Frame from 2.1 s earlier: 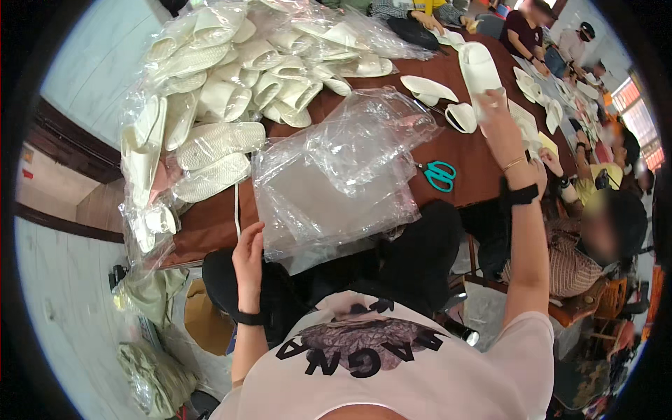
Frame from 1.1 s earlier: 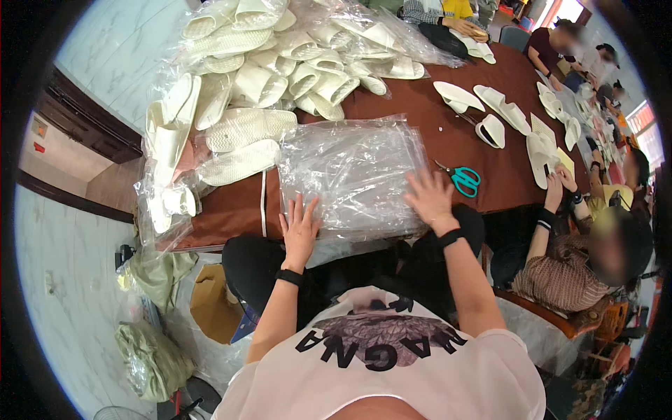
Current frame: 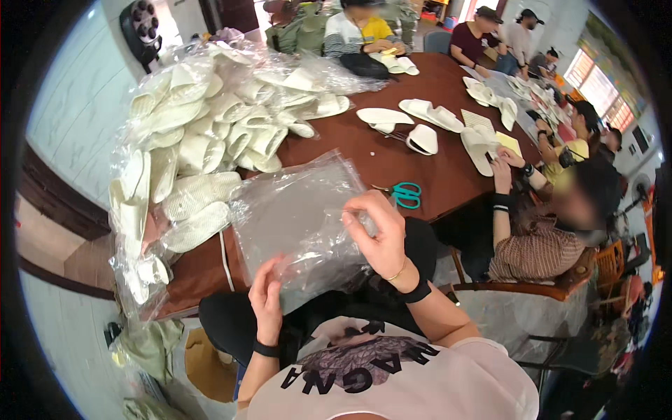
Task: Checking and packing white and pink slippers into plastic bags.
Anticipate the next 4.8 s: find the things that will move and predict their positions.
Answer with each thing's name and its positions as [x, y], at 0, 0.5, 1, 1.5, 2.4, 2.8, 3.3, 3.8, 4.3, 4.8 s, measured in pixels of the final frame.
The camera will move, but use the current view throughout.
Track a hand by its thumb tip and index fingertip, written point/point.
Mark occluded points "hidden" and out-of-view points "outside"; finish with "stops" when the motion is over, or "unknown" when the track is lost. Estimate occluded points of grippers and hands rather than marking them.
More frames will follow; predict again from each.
clear plastic bag: [310, 247] [309, 252] [341, 232] [317, 222] [318, 260] [311, 255] [309, 222] [299, 216] [312, 222] [316, 231]
left hand: [277, 279]/[276, 260] [217, 276]/[222, 270] [215, 272]/[228, 253] [232, 249]/[228, 231] [235, 256]/[226, 234] [226, 258]/[225, 254] [259, 262]/[264, 258] [248, 257]/[253, 255] [249, 250]/[237, 236] [287, 252]/[272, 230]
right hand: [346, 216]/[349, 210] [364, 225]/[370, 215] [351, 279]/[349, 277] [322, 325]/[304, 312] [398, 176]/[396, 175] [398, 173]/[395, 169] [365, 124]/[362, 122] [369, 225]/[375, 222] [389, 219]/[393, 211] [359, 210]/[350, 194]

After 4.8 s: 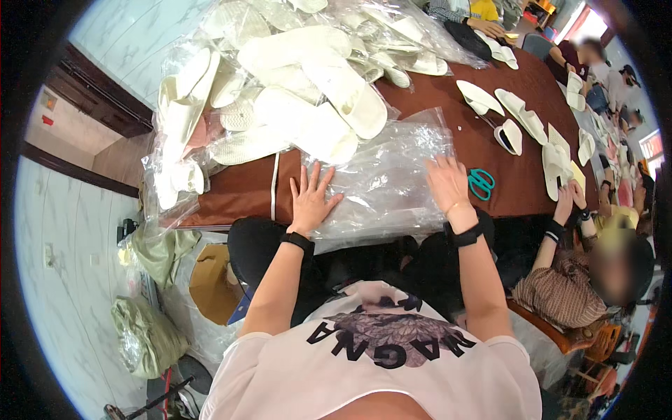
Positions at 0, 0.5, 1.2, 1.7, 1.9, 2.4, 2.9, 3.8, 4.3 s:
white slide slipper: [307, 125] [296, 126] [366, 198] [379, 200] [376, 199] [377, 199] [378, 194] [386, 184] [399, 188]
white slide slipper: [344, 91] [330, 81] [392, 157] [397, 156] [392, 156] [394, 155] [391, 155] [392, 148] [404, 144]
clear plastic slipper bag: [326, 108] [307, 108] [371, 180] [382, 179] [378, 179] [381, 178] [375, 179] stops
left hand: [340, 197]/[332, 169] [345, 198]/[336, 170] [325, 172]/[319, 151] [337, 191]/[333, 169] [333, 193]/[328, 171] unknown
right hand: [430, 180]/[427, 160] [354, 115]/[340, 109] [373, 162]/[381, 166] [456, 175]/[455, 170] [426, 187]/[419, 186] [417, 191]/[414, 188] [460, 169]/[451, 172] [397, 170]/[402, 155] [415, 175]/[416, 165]

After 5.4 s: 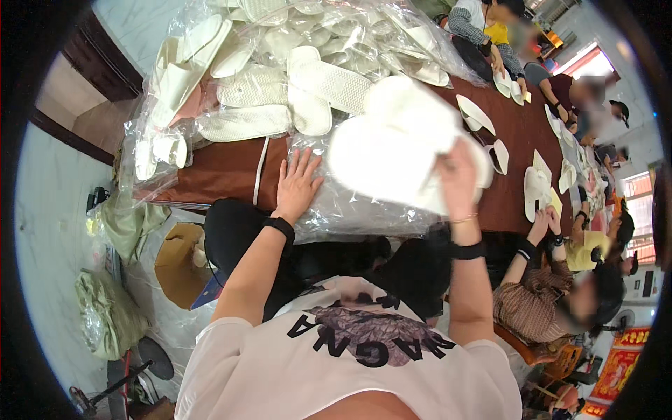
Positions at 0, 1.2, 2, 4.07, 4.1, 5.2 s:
white slide slipper: [397, 166] [359, 203] [362, 207] [346, 178] [348, 181] [493, 106]
white slide slipper: [425, 121] [383, 165] [383, 165] [353, 242] [355, 244] [494, 123]
clear plastic slipper bag: [357, 199] [355, 173] stops
teal-handled scissors: hidden [453, 188] [409, 208] [448, 181] stops
left hand: [320, 180]/[318, 158] [379, 225]/[380, 201] [365, 187]/[358, 172] [302, 202]/[292, 181] [299, 198]/[293, 182] [148, 233]/[156, 222]
right hand: [434, 158]/[439, 150] [456, 196]/[460, 177] [405, 223]/[416, 195] [373, 220]/[370, 198] [371, 224]/[368, 201] [491, 150]/[489, 147]

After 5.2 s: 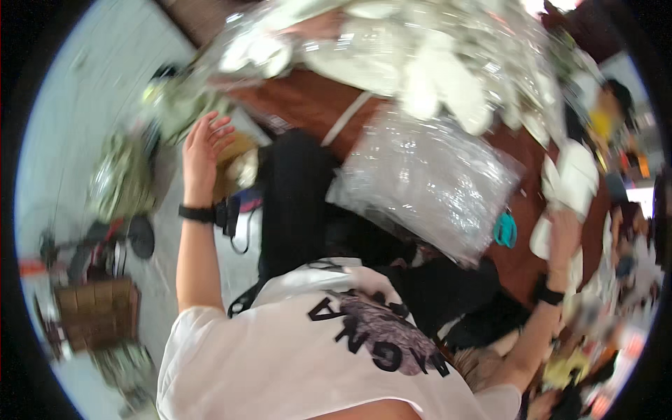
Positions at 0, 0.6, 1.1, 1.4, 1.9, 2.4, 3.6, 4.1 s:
white slide slipper: [573, 184] [540, 177] stops
white slide slipper: [567, 199] [555, 181] stops
open cardboard box: [237, 173] [237, 173] [211, 165] [181, 151] [149, 183] [164, 197] [250, 190] [234, 179]
pair of white slippers: [245, 168] [245, 168] [245, 168] [245, 168] [252, 179] [256, 180] [475, 149] [466, 164]
clear plastic slipper bag: hidden [214, 155] [214, 155] [214, 155] [217, 180] [215, 189] [439, 150] [451, 167]
left hand: [205, 120]/[217, 114] [245, 197]/[248, 208] [242, 198]/[242, 198] [197, 203]/[201, 198] [161, 265]/[164, 262] [175, 261]/[179, 255] [260, 220]/[257, 219] [294, 147]/[299, 131]
right hand: [554, 221]/[553, 217] [536, 226]/[537, 215] [557, 237]/[559, 236] [489, 108]/[487, 103] [218, 170]/[208, 174] [200, 166]/[199, 166] [505, 110]/[504, 100] [522, 160]/[521, 164]

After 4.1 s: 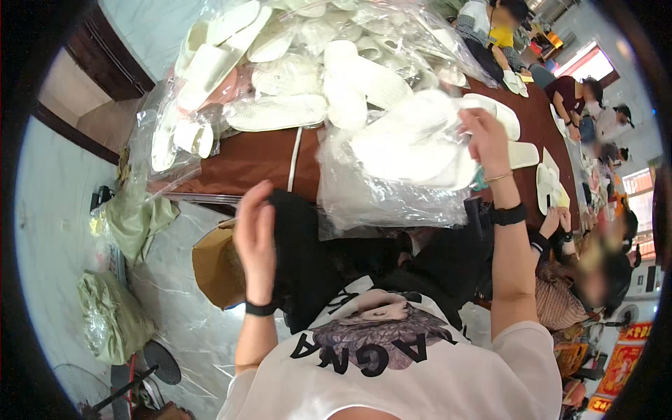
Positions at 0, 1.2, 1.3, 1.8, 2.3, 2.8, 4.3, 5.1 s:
pair of white slippers: [418, 142] [439, 149] [434, 159] [401, 173] [405, 174] [405, 174] [405, 173] [376, 181]
clear plastic slipper bag: [412, 152] [441, 151] [436, 161] [408, 179] [405, 181] [405, 181] [405, 174] [387, 181]
empty clear zip bag: [163, 173] [163, 173] [163, 173] [163, 152] [158, 86] [214, 122] [316, 148] [316, 148]
left hand: [271, 207]/[268, 189] [358, 125]/[343, 93] [357, 129]/[338, 95] [155, 154]/[161, 149] outside [218, 95]/[222, 90] [368, 182]/[362, 173] [324, 176]/[325, 163]
right hand: [467, 114]/[468, 117] [473, 188]/[468, 189] [459, 196]/[454, 199] [408, 204]/[402, 200] [408, 203]/[404, 197] [411, 212]/[404, 204] [408, 140]/[411, 135] [418, 185]/[418, 175]

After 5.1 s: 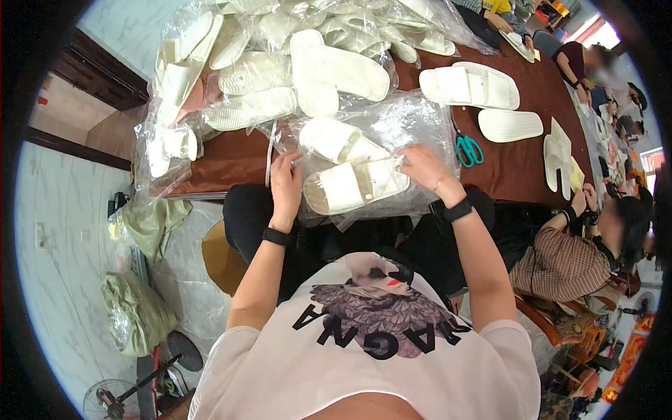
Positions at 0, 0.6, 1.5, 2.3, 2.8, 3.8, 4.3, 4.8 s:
pair of white slippers: [352, 166] [395, 140] [386, 119] [374, 156] [429, 162] [496, 123] [418, 152] [397, 152]
clear plastic slipper bag: [357, 166] [399, 161] [380, 154] [380, 161] [391, 158] stops
left hand: [299, 167]/[299, 154] [312, 179]/[318, 166] [324, 187]/[329, 170] [327, 168]/[324, 147] [334, 169]/[332, 147] [334, 167]/[323, 139] [333, 168]/[319, 138] [350, 170]/[362, 153]
right hand: [397, 166]/[398, 155] [433, 153]/[432, 141] [433, 135]/[429, 125] [402, 158]/[406, 145] [462, 160]/[459, 148] [534, 151]/[534, 140] [451, 158]/[455, 148] [430, 151]/[438, 141]

